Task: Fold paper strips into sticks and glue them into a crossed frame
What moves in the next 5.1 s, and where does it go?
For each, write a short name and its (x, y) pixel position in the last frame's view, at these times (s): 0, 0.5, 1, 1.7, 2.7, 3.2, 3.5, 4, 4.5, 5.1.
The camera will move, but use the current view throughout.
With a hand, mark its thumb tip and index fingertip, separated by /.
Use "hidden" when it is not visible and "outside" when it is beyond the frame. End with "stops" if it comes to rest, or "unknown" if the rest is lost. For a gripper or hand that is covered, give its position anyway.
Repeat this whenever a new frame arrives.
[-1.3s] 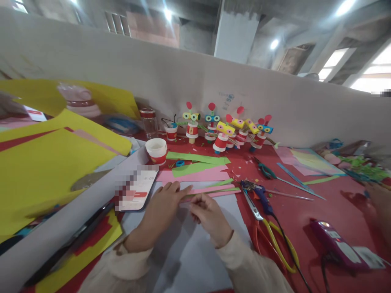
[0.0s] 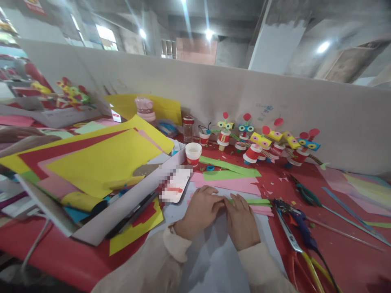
green paper strip: (230, 175) (230, 175) (230, 175) (230, 175) (230, 175) (230, 181) (227, 178) (229, 169) (214, 168) (198, 173)
left hand: (216, 201)/(221, 203) (212, 184)/(214, 187) (211, 185)/(215, 186) (218, 185)/(216, 189) (220, 187)/(216, 190) (210, 183)/(214, 185) (211, 182)/(215, 183) (192, 169)/(200, 161) (180, 157)/(182, 154) (180, 158)/(183, 156)
right hand: (231, 209)/(224, 197) (225, 211)/(219, 201) (226, 210)/(221, 203) (223, 212)/(220, 203) (221, 214)/(221, 205) (224, 191)/(224, 184) (224, 183)/(222, 181) (257, 181)/(253, 169) (234, 184)/(237, 179) (239, 180)/(234, 177)

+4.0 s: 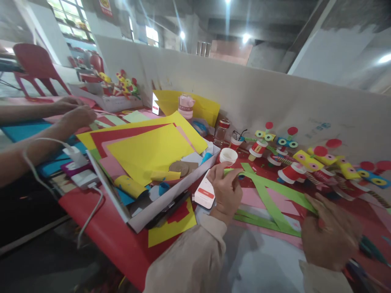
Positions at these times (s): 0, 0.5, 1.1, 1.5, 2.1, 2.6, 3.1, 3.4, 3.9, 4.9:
green paper strip: (272, 186) (259, 183) (238, 183) (281, 237) (239, 273) (255, 276) (238, 260) (253, 272) (245, 269) (245, 264)
green paper strip: (269, 203) (266, 188) (263, 180) stops
left hand: (233, 177)/(242, 170) (226, 163)/(228, 161) (226, 164)/(227, 162) (255, 198)/(276, 196) (203, 267)/(223, 254) (253, 279)/(260, 273) (225, 202)/(223, 184) (253, 273)/(260, 264) outside (270, 288)/(257, 286)
right hand: (311, 211)/(306, 195) (273, 203)/(275, 199) (280, 201)/(272, 196) (276, 253)/(291, 206) outside/(274, 289) outside outside outside outside outside

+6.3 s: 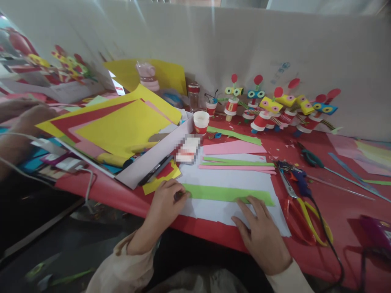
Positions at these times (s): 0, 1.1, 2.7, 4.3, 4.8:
left hand: (187, 193)/(184, 199) (204, 219)/(207, 201) (208, 188)/(218, 187) (192, 192)/(196, 182) (236, 205)/(239, 198)
right hand: (234, 221)/(237, 201) (234, 221)/(236, 202) (258, 201)/(257, 197) (258, 189)/(257, 187) unknown

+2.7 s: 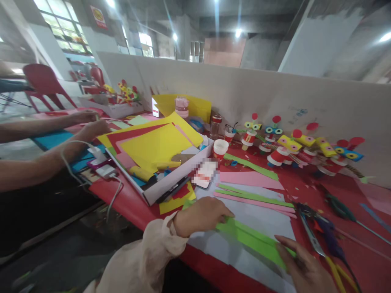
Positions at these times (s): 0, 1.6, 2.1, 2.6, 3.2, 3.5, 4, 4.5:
green paper strip: (243, 234) (237, 227) (236, 224) (237, 226) (237, 226) (236, 224) (229, 220) (230, 220)
left hand: (224, 221)/(234, 221) (207, 221)/(212, 211) (253, 249)/(255, 240) (250, 241)/(252, 241) (246, 241)/(245, 243) (247, 239)/(246, 241) (247, 228)/(247, 231) (247, 226)/(247, 228)
right hand: (278, 250)/(276, 244) (278, 234)/(276, 230) unknown

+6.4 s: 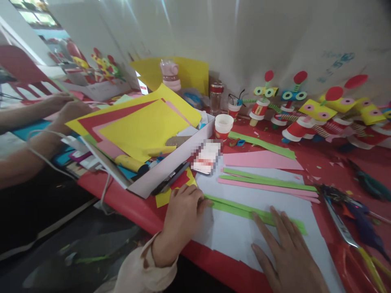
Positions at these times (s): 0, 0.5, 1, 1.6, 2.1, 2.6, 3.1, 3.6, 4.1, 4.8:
green paper strip: (246, 212) (242, 211) (246, 213) (246, 213) (248, 211) (251, 212) (239, 206) (232, 208) stops
left hand: (208, 200)/(203, 206) (190, 195)/(193, 192) (248, 241)/(240, 205) (214, 221)/(211, 198) (255, 223)/(257, 227) (279, 248)/(280, 225) (278, 255)/(280, 226) (264, 222)/(277, 223) (265, 231)/(274, 231) (265, 229)/(266, 231)

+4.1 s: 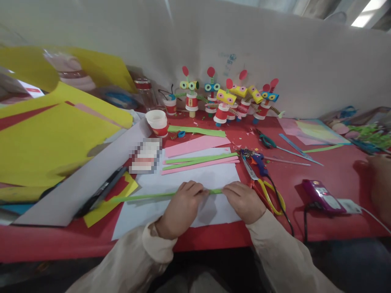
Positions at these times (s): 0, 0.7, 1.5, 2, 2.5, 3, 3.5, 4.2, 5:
green paper strip: (175, 195) (174, 194) (182, 184) (180, 180) (186, 182) (190, 183) (180, 184) (181, 186) (187, 185)
left hand: (202, 198)/(210, 195) (202, 196)/(204, 198) (200, 187)/(197, 188) (190, 181)/(190, 185) (191, 182)/(195, 183) (183, 184)/(185, 190) (147, 189)/(155, 187) (148, 199)/(160, 195) (178, 207)/(178, 186)
right hand: (227, 194)/(220, 194) (222, 191)/(220, 193) (212, 189)/(206, 186) (206, 180)/(202, 180) (208, 179)/(205, 181) (210, 178)/(208, 183) (212, 178)/(209, 180) (214, 183)/(204, 181) (191, 202)/(188, 184)

